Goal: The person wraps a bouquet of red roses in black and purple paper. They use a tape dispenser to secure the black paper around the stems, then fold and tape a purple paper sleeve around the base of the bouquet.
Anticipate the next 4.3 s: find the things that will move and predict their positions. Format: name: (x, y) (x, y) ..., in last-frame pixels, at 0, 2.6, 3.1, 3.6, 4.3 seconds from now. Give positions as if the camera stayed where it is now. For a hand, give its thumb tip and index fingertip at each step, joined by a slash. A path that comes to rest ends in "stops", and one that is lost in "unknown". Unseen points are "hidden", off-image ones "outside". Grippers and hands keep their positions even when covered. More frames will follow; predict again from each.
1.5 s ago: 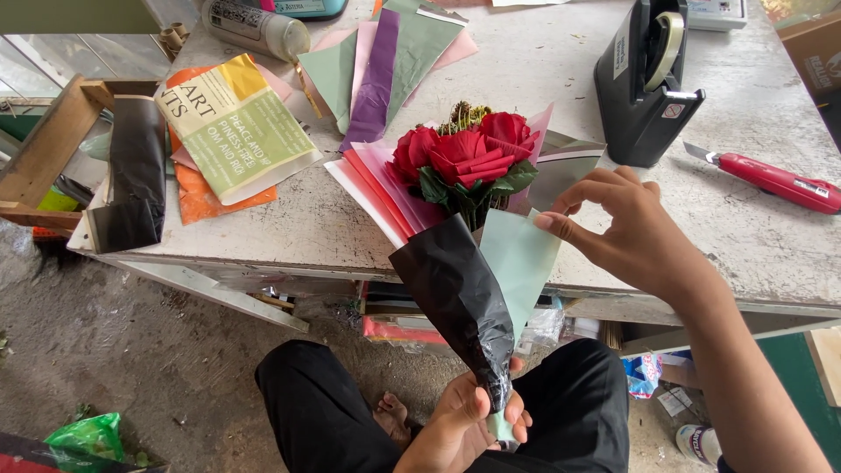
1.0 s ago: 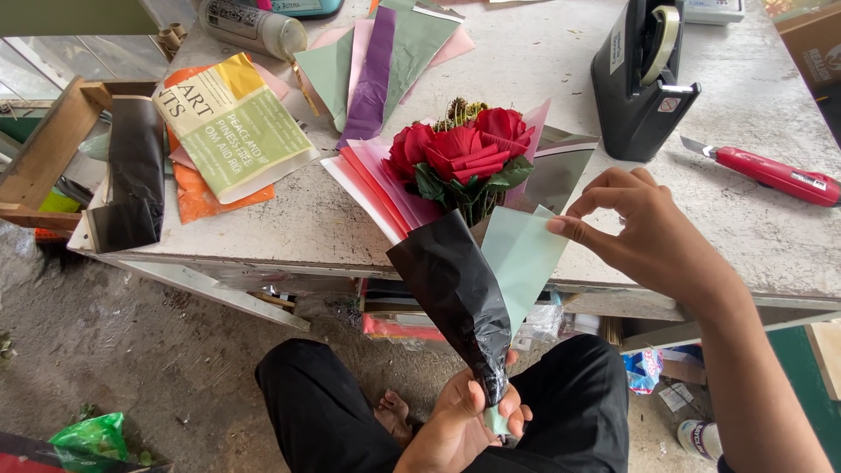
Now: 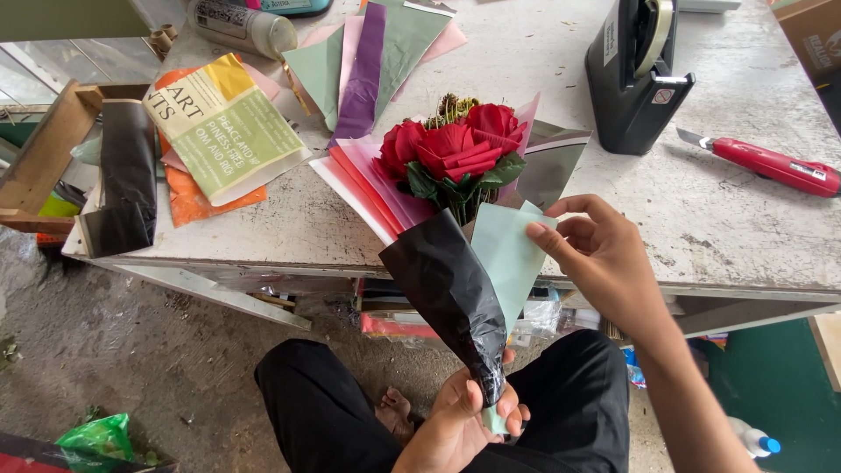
wrapped bouquet of red roses: (457, 236) (461, 192) stops
right hand: (531, 230)/(544, 225) (651, 204)/(649, 209) (648, 199)/(647, 205) (642, 204)/(637, 216) (632, 203)/(628, 212)

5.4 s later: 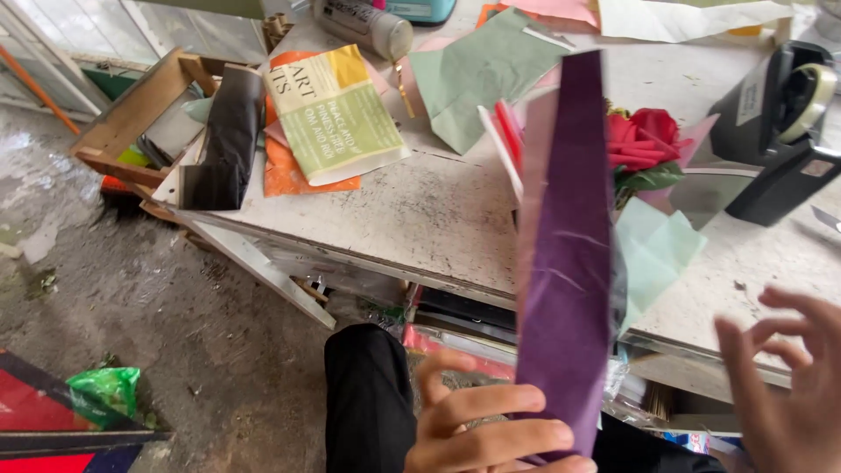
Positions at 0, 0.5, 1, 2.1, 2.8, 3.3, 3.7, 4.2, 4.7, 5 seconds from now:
purple and pink wrapping paper: (565, 263) (610, 313) (506, 320) (517, 323) (532, 332) (536, 326) (533, 324) (539, 326) (543, 348) (600, 339)
left hand: (594, 441)/(586, 468) (451, 355)/(473, 312) (562, 412)/(569, 370) (562, 398)/(525, 446) (549, 396)/(511, 450) (581, 412)/(561, 426) (574, 394)/(554, 423) (580, 397)/(547, 431) (589, 413)/(566, 427) (580, 421)/(559, 353)
right hand: (716, 324)/(764, 290) (605, 459)/(593, 386) unknown

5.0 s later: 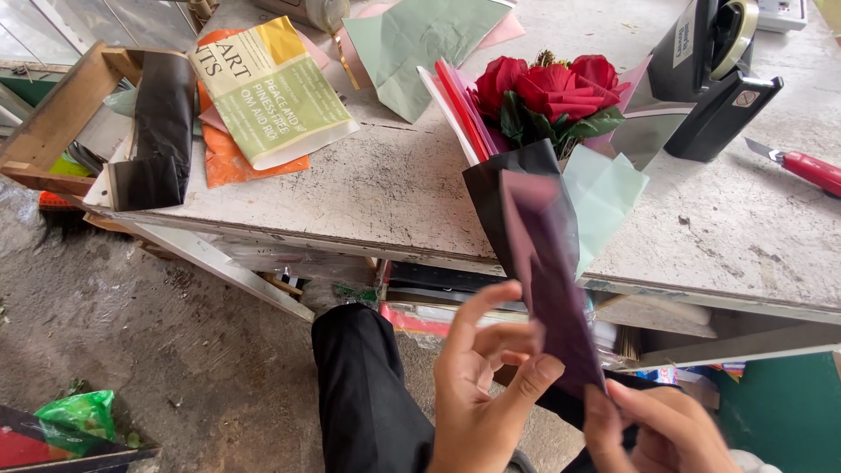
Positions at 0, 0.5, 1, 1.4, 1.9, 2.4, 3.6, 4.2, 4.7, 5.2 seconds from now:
wrapped bouquet of red roses: (544, 158) (544, 158) (544, 158) (544, 158) (553, 169) (569, 151) (572, 158) stops
purple and pink wrapping paper: (552, 282) (577, 419) (563, 422) (568, 454) (615, 449) (616, 405) (582, 402) (584, 413) (575, 374) (576, 372)
left hand: (535, 356)/(515, 299) (508, 374)/(537, 335) (561, 368)/(563, 359) (524, 347)/(530, 341) (561, 315)/(552, 283) (576, 287)/(556, 270) (557, 301)/(535, 273) (572, 316)/(569, 303) (564, 284)/(557, 275) (557, 280)/(552, 268)
right hand: (599, 399)/(622, 373) (651, 439)/(630, 423) (590, 380)/(599, 345) (593, 428)/(599, 416) (643, 409)/(653, 399) (647, 333)/(652, 320) (589, 320)/(614, 291) (601, 315)/(603, 301) (590, 292)/(592, 284) (586, 288)/(587, 280)

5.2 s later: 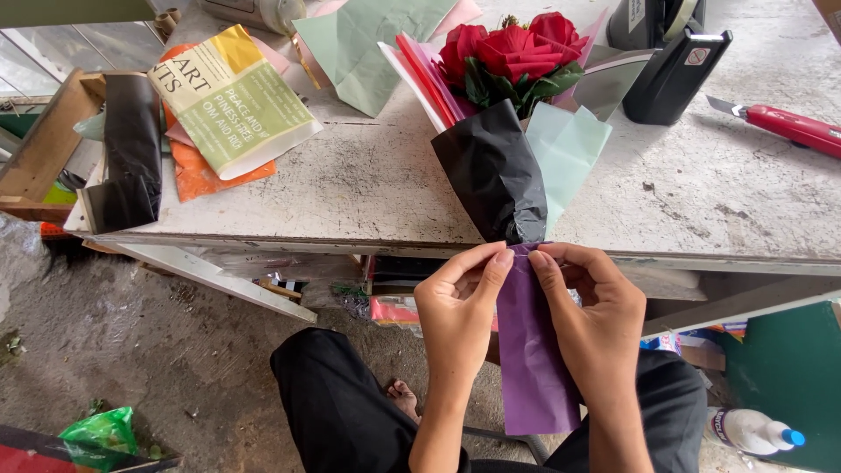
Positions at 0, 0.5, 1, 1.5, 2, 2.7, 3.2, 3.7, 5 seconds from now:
purple and pink wrapping paper: (534, 342) (524, 336) (521, 335) (524, 338) (517, 341) (530, 335) (543, 337) (575, 354) (553, 427)
left hand: (507, 254)/(505, 243) (505, 251)/(504, 242) (502, 251)/(498, 242) (502, 254)/(512, 254) (500, 250)/(539, 258) (506, 249)/(540, 257) (489, 277)/(525, 306) (455, 367)/(503, 349) (537, 373)/(546, 372)
right hand: (538, 259)/(540, 252) (537, 257)/(535, 250) (531, 260)/(531, 248) (528, 263)/(530, 250) (516, 269)/(527, 251) (542, 274)/(542, 281) (563, 302)/(569, 310) (631, 466)/(617, 399) (595, 397)/(601, 373)

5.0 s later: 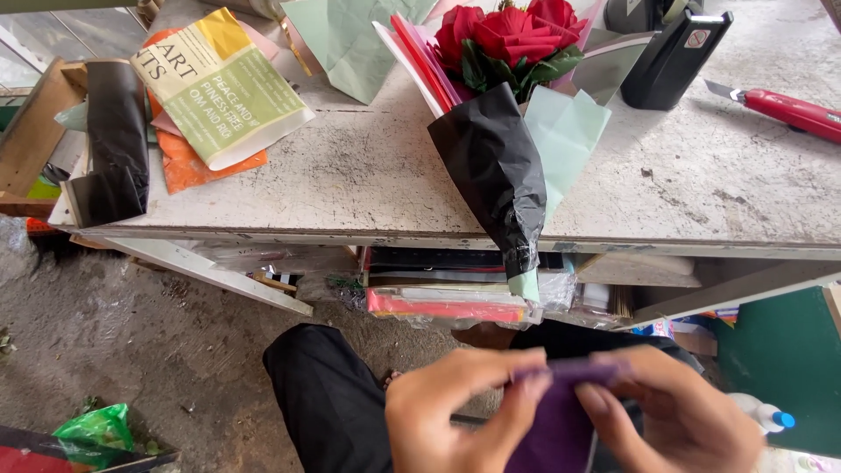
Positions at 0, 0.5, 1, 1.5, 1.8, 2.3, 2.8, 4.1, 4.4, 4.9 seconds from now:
purple and pink wrapping paper: (555, 420) (542, 341) (532, 338) (537, 342) (535, 337) (530, 339) (534, 339) (534, 341) (532, 341) (545, 343)
left hand: (539, 367)/(548, 366) (509, 258)/(520, 263) (502, 255)/(501, 240) (505, 249)/(508, 252) (503, 244)/(503, 244) (506, 243)/(507, 256) (509, 246)/(511, 260) (507, 253)/(524, 253) (508, 248)/(538, 265) (508, 252)/(551, 274)
right hand: (596, 389)/(601, 365) (540, 266)/(541, 247) (540, 263)/(537, 256) (548, 251)/(543, 257) (544, 244)/(540, 253) (540, 245)/(538, 252) (543, 253)/(539, 258) (524, 276)/(539, 255) (524, 277)/(536, 257) (532, 279)/(544, 252)

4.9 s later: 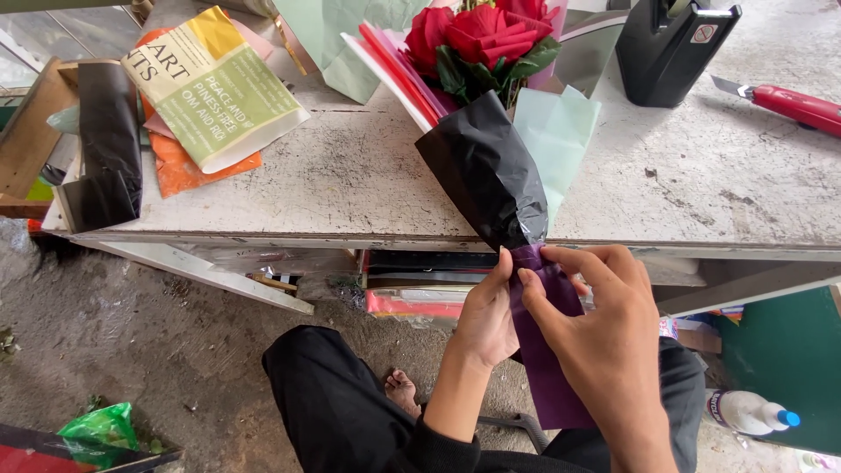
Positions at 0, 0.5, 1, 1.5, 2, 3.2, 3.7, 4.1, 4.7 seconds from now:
purple and pink wrapping paper: (541, 342) (542, 339) (549, 340) (566, 341) (555, 351) (567, 340) (564, 330) (581, 328) (564, 307)
left hand: (505, 249)/(549, 271) (511, 248)/(565, 255) (516, 248)/(569, 255) (529, 246)/(568, 252) (513, 252)/(563, 259) (512, 253)/(548, 255) (517, 251)/(550, 254) (522, 257)/(556, 251) (517, 249)/(555, 250)
right hand: (528, 277)/(541, 249) (533, 280)/(548, 270) (541, 275)/(551, 259) (550, 274)/(554, 252) (536, 283)/(543, 261) (591, 328)/(591, 309) (592, 355)/(570, 363) (578, 373)/(634, 297) (541, 332)/(583, 287)

